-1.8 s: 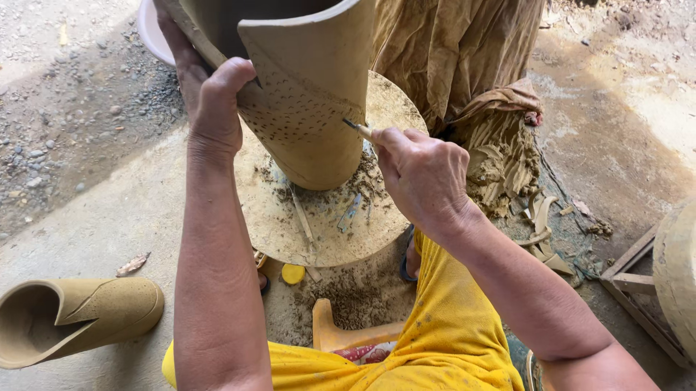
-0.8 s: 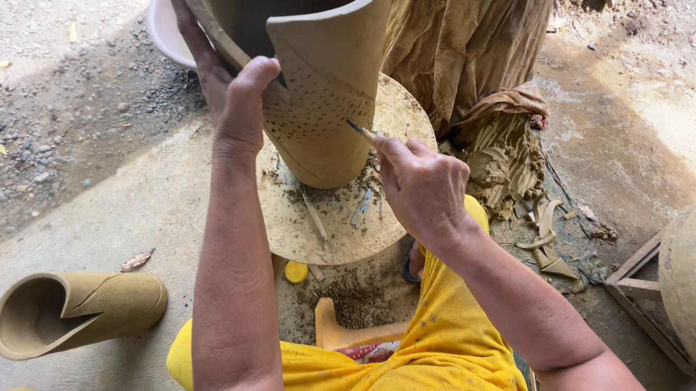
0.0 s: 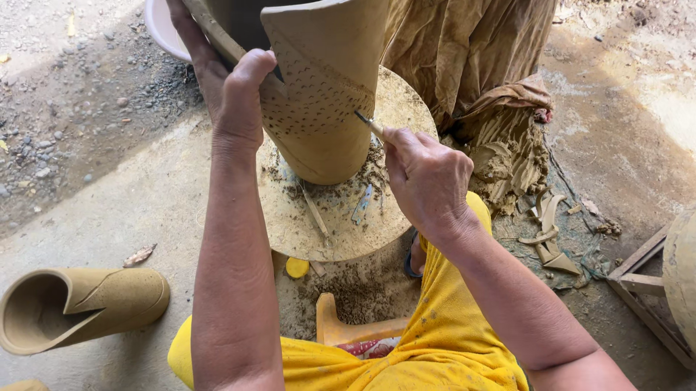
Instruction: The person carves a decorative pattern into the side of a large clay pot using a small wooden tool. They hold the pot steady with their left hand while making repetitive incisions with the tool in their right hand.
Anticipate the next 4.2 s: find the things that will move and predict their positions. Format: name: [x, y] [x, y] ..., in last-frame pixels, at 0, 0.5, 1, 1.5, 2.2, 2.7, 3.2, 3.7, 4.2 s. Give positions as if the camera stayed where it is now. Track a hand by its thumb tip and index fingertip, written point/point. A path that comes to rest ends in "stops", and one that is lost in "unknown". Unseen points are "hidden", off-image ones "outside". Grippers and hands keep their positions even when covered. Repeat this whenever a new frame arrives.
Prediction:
large carved clay pot: [312, 68] [312, 68] [304, 69] [301, 70] [302, 72] [300, 73] [297, 72] [296, 74] [302, 73]
small wooden-handled carving tool: [375, 128] [368, 138] [371, 134] [373, 136] [378, 137] [366, 147] [372, 145] [368, 151] [365, 150]
left hand: [266, 74]/outside [264, 73]/outside [258, 80]/outside [251, 82]/outside [248, 74]/outside [245, 70]/outside [241, 68]/outside [241, 77]/outside [248, 72]/outside
right hand: [386, 143]/[385, 136] [378, 155]/[377, 145] [385, 152]/[384, 147] [387, 154]/[386, 147] [392, 153]/[390, 144] [380, 164]/[378, 157] [383, 158]/[382, 151] [377, 164]/[376, 157] [375, 167]/[374, 162]

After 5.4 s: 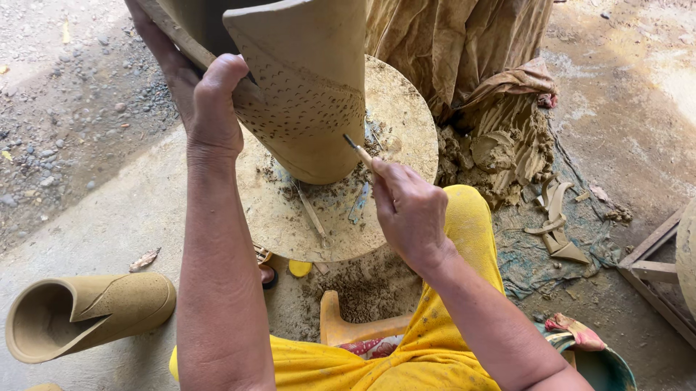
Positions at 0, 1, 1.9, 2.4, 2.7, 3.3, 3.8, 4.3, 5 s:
small wooden-handled carving tool: [363, 154] [353, 152] [360, 149] [365, 144] [368, 157] [351, 161] [350, 157] [361, 158] [363, 156]
left hand: [240, 79]/[131, 2] [228, 75]/outside [226, 70]/outside [222, 64]/outside [223, 66]/outside [226, 69]/outside [230, 71]/outside [225, 70]/outside [216, 65]/outside
right hand: [373, 169]/[371, 162] [362, 166]/[362, 162] [368, 162]/[369, 160] [372, 159]/[372, 154] [379, 169]/[379, 164] [361, 179]/[360, 175] [359, 178]/[358, 168] [371, 174]/[370, 170] [377, 172]/[374, 167]

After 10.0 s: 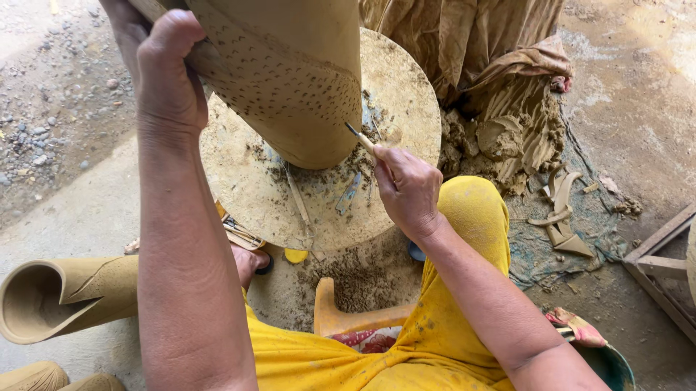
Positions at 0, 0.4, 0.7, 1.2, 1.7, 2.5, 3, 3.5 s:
left hand: [199, 28]/outside [195, 28]/outside [193, 35]/outside [179, 36]/outside [175, 30]/outside [170, 31]/outside [173, 19]/[167, 19] [182, 23]/outside
right hand: [377, 158]/[377, 154] [380, 157]/[378, 158] [371, 157]/[370, 160] [377, 158]/[375, 158] [379, 158]/[377, 158] [375, 160]/[373, 159] [372, 162]/[372, 163] [367, 167]/[369, 169]

